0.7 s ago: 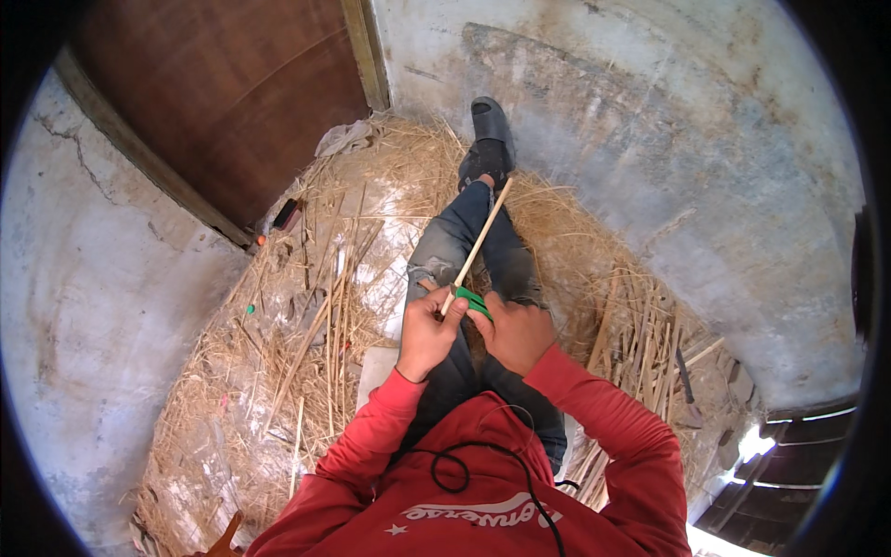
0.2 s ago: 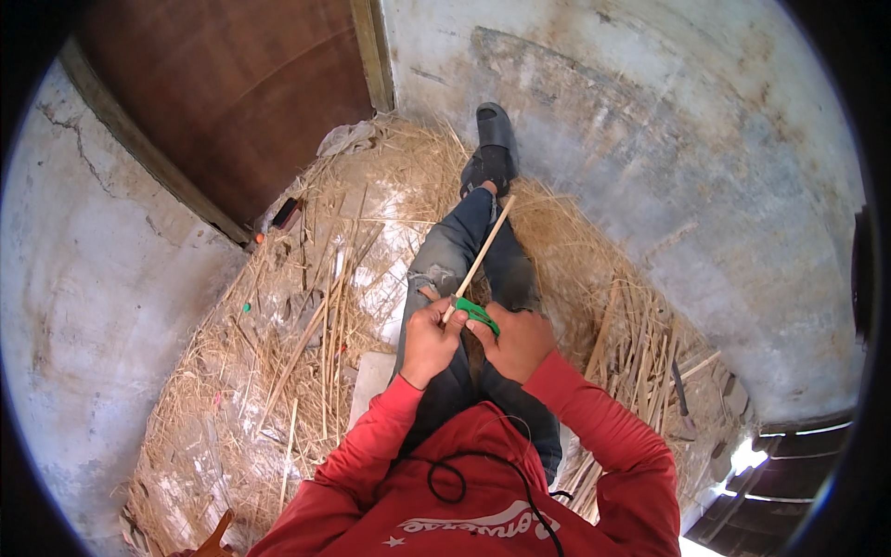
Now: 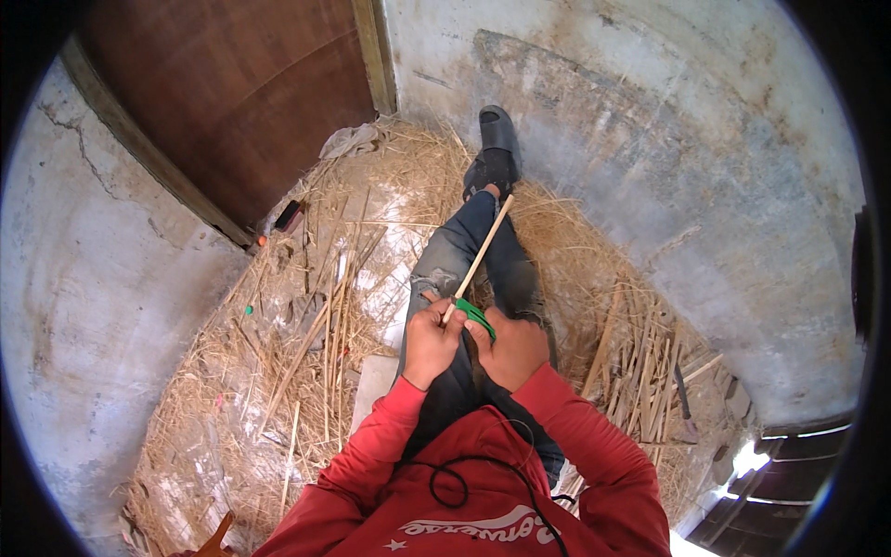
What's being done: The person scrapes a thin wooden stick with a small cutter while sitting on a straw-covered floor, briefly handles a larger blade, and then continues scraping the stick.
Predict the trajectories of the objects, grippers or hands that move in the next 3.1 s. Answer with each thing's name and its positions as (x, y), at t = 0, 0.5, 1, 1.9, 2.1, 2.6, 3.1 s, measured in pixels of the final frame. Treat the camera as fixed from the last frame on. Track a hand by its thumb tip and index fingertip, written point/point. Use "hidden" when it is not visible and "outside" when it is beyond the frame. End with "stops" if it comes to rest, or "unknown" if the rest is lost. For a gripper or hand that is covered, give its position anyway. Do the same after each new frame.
left hand: (465, 307)/(459, 313) (464, 318)/(468, 318) (462, 318)/(462, 317) (463, 311)/(460, 290) (465, 310)/(462, 288) (464, 308)/(462, 302) (464, 310)/(464, 310)

